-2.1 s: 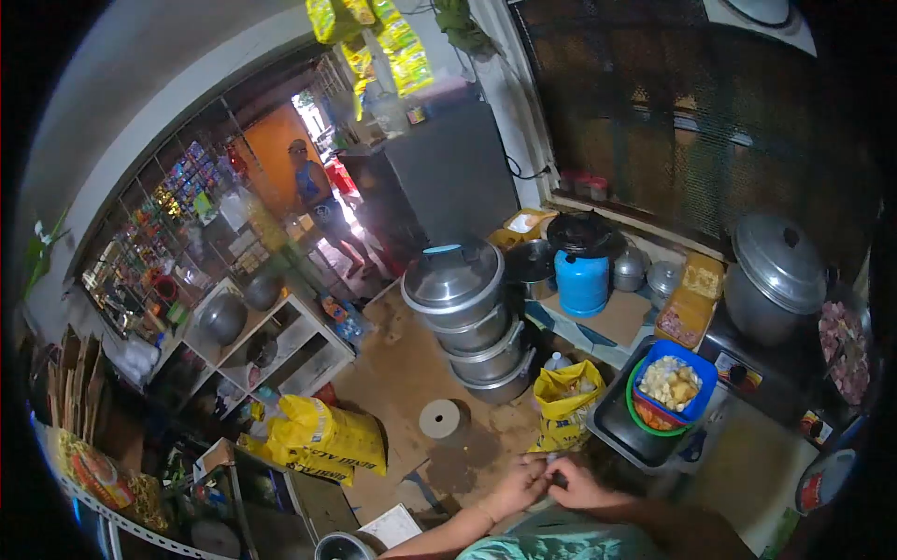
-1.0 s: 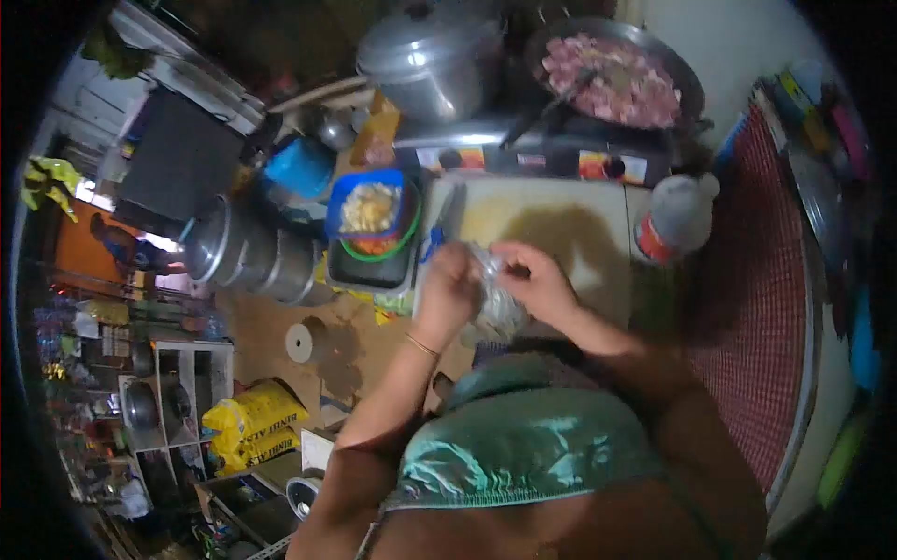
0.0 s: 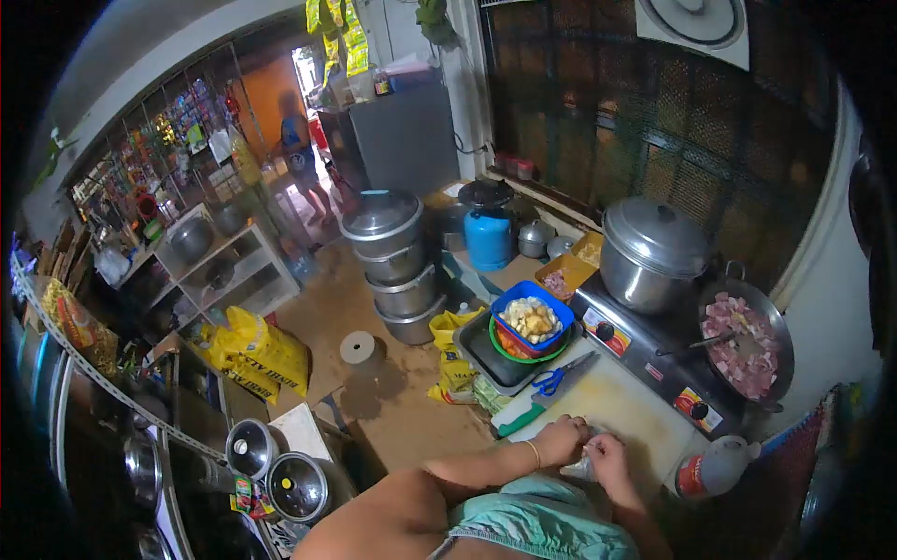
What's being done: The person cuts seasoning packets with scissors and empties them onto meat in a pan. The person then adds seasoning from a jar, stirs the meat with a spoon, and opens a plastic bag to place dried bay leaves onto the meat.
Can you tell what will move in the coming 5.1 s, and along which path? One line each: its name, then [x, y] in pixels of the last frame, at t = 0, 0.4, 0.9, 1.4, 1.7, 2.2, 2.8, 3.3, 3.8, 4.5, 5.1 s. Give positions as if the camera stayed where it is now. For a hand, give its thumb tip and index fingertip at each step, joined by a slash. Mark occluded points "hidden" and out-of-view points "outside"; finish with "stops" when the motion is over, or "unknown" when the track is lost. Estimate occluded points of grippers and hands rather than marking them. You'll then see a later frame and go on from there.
left hand: [579, 451]/[585, 440] [581, 443]/[585, 438] [582, 432]/[582, 430] [591, 443]/[596, 434] [590, 446]/[597, 436] [585, 447]/[592, 443] [595, 458]/[597, 456] [594, 445]/[594, 437] [594, 450]/[596, 442] [592, 434]/[593, 421] [601, 452]/[599, 445]
right hand: [587, 449]/[591, 446] [618, 438]/[619, 444] [600, 445]/[609, 435] [608, 432]/[610, 433] [609, 449]/[610, 441] [602, 452]/[605, 449] [605, 456]/[606, 454] [607, 449]/[608, 446] [608, 452]/[611, 449] [599, 467]/[603, 460] [606, 455]/[608, 452]

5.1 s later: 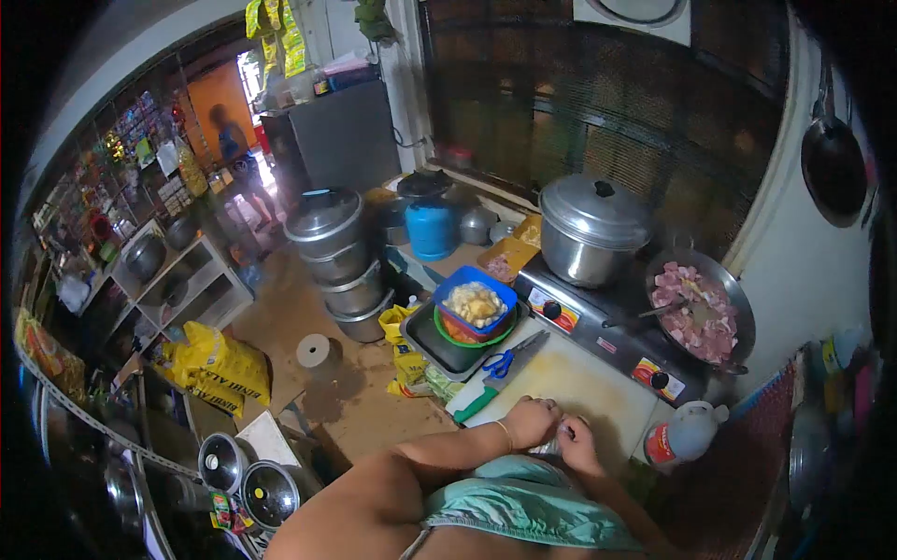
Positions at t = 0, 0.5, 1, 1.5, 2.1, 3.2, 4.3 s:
clear plastic bag of bay leaves: [551, 444] [554, 443] [553, 437] [548, 437] [539, 440] [540, 434] [545, 424]
left hand: [554, 426]/[552, 419] [550, 433]/[555, 422] [550, 428]/[547, 423] [543, 428]/[547, 419] [535, 433]/[540, 422] [541, 423]/[546, 419] [539, 401]/[542, 396]
right hand: [562, 429]/[563, 426] [557, 434]/[556, 425] [554, 436]/[557, 424] [559, 427]/[556, 420] [546, 433]/[549, 430] [552, 426]/[552, 423] [555, 404]/[553, 405]

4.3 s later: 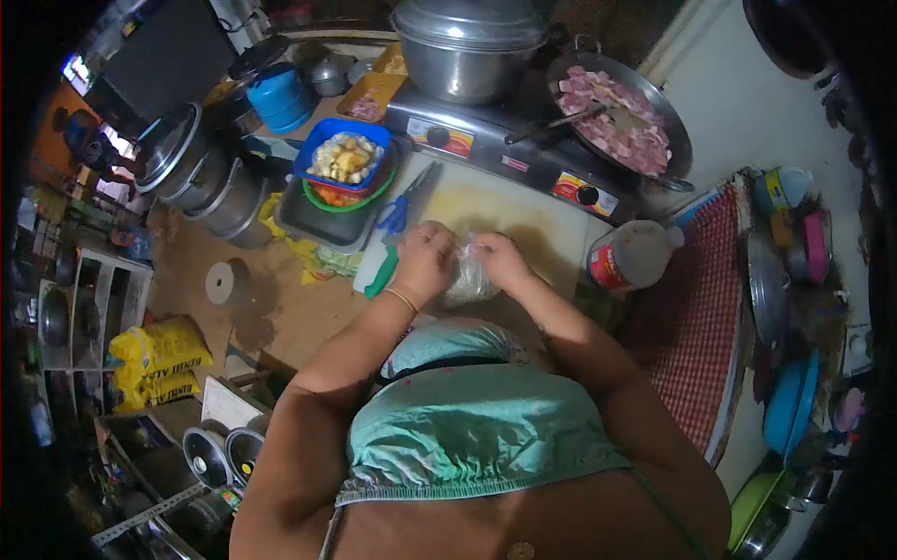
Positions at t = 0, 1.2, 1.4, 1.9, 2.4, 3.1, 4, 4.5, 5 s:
left hand: [450, 253]/[452, 247] [460, 267]/[451, 256] [459, 261]/[453, 257] [453, 260]/[456, 259] [449, 271]/[454, 259] [451, 264]/[450, 255] [463, 270]/[461, 263] [471, 268]/[466, 266] [457, 253]/[452, 260]
right hand: [471, 250]/[470, 251] [470, 273]/[470, 260] [473, 261]/[475, 254] [471, 264]/[473, 258] [472, 260]/[472, 255] [483, 258]/[484, 256] [485, 267]/[485, 262] [482, 262]/[480, 257] [492, 266]/[488, 255]

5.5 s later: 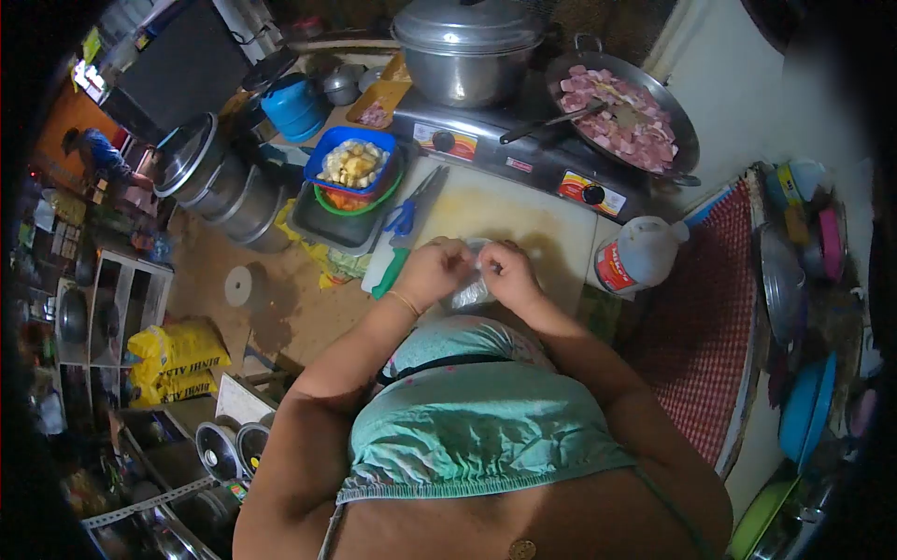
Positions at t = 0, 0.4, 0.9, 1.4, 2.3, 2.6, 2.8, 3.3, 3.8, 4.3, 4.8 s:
left hand: [464, 264]/[465, 258] [471, 271]/[462, 267] [471, 264]/[464, 256] [474, 278]/[472, 266] [467, 265]/[467, 261] [468, 261]/[471, 262] [467, 260]/[469, 261] [469, 280]/[466, 279] [471, 295]/[476, 289] [486, 280]/[475, 275] [466, 260]/[465, 258]
right hand: [486, 265]/[488, 264] [486, 264]/[484, 263] [489, 266]/[488, 259] [494, 271]/[486, 265] [490, 266]/[488, 262] [489, 267]/[490, 261] [488, 267]/[489, 262] [499, 270]/[497, 264] [494, 273]/[491, 266] [493, 282]/[486, 276] [492, 274]/[491, 261]

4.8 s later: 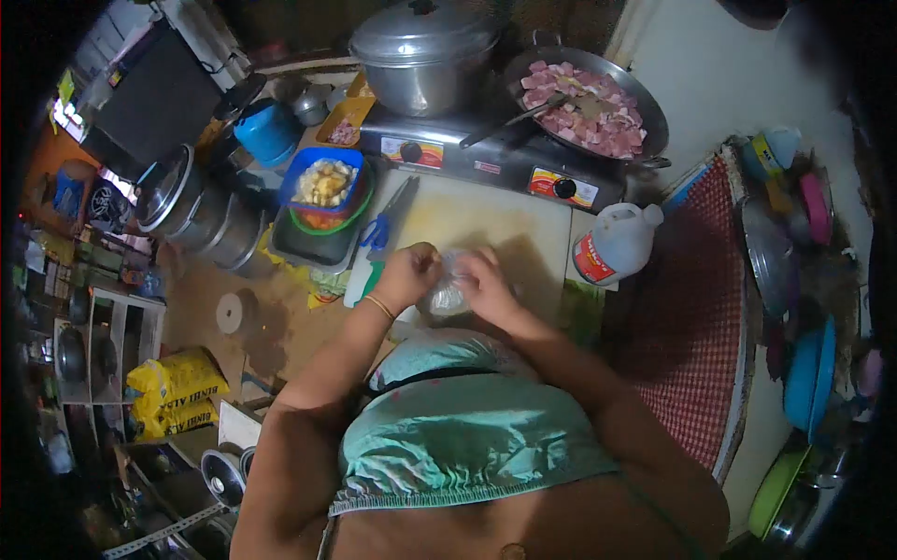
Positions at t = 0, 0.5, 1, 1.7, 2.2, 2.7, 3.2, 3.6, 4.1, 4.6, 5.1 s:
clear plastic bag of bay leaves: [448, 288] [442, 293] [446, 307] [460, 293] [455, 303] [458, 300] [451, 303] [450, 295] [478, 289] [468, 282] [459, 280]
left hand: [435, 266]/[434, 264] [432, 291]/[430, 284] [440, 284]/[443, 281] [447, 295]/[453, 287] [435, 297]/[431, 289] [428, 303]/[425, 293] [434, 294]/[429, 284] [427, 290]/[424, 277] [450, 285]/[440, 278] [439, 262]/[440, 245] [410, 230]/[404, 224]
right hand: [461, 278]/[458, 264] [451, 277]/[451, 270] [450, 288]/[455, 285] [460, 289]/[458, 283] [452, 273]/[454, 273] [456, 281]/[451, 275] [450, 288]/[448, 279] [472, 284]/[473, 282] [499, 283]/[500, 266] [496, 295]/[509, 290] [477, 319]/[476, 309]

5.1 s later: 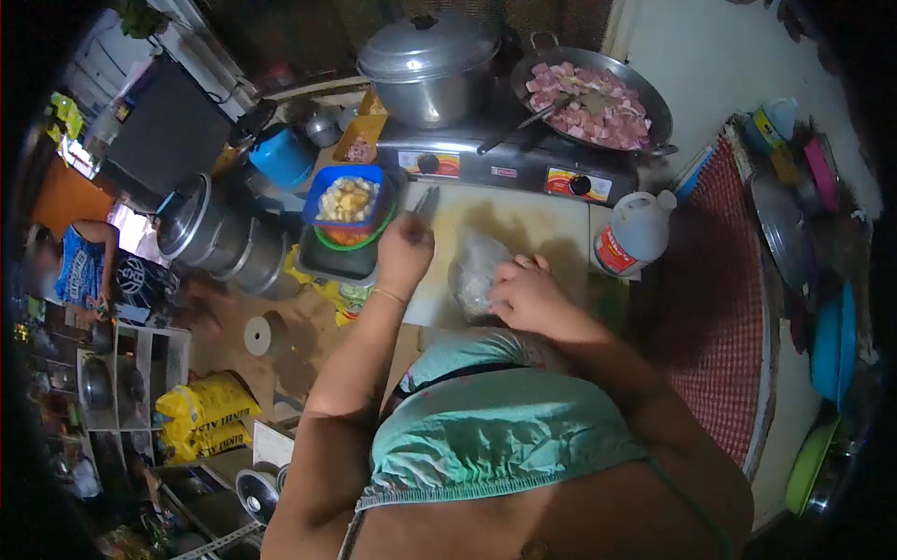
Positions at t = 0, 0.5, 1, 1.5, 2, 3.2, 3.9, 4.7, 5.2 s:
clear plastic bag of bay leaves: [479, 276] [481, 275] [468, 282] [476, 284] [469, 291] [472, 256] [472, 288] [477, 280] [480, 283]
left hand: [428, 233]/[422, 228] [444, 270]/[428, 251] [434, 272]/[447, 254] [449, 282]/[451, 272] [452, 270]/[446, 263] [434, 276]/[446, 273] [429, 279]/[442, 258] [452, 264]/[448, 237] [435, 267]/[444, 241]
right hand: [500, 311]/[498, 302] [511, 316]/[504, 298] [482, 270]/[473, 251] [495, 266]/[494, 257] [472, 266]/[464, 256] [453, 284]/[454, 275] [470, 261]/[462, 250] [469, 257]/[469, 236] [480, 240]/[480, 238]

